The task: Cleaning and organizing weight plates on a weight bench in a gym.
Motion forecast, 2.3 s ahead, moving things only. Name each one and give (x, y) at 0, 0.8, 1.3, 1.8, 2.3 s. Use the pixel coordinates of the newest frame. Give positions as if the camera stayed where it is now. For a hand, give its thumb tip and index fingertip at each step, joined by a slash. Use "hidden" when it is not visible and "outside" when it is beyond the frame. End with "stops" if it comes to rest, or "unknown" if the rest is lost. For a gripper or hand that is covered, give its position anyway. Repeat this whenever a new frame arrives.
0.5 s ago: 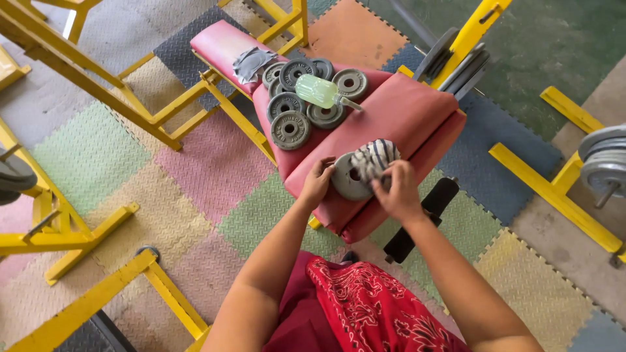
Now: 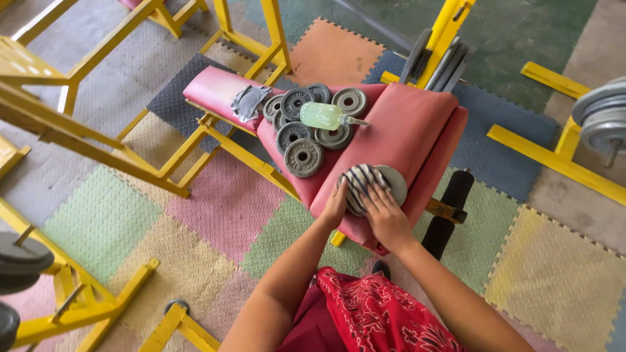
striped cleaning cloth: (363, 184) (362, 192) (367, 185) (371, 186) (385, 183)
right hand: (368, 211)/(363, 194) (379, 214)/(370, 199) (372, 193)/(373, 185) (381, 200)/(378, 191) (399, 201)/(389, 187)

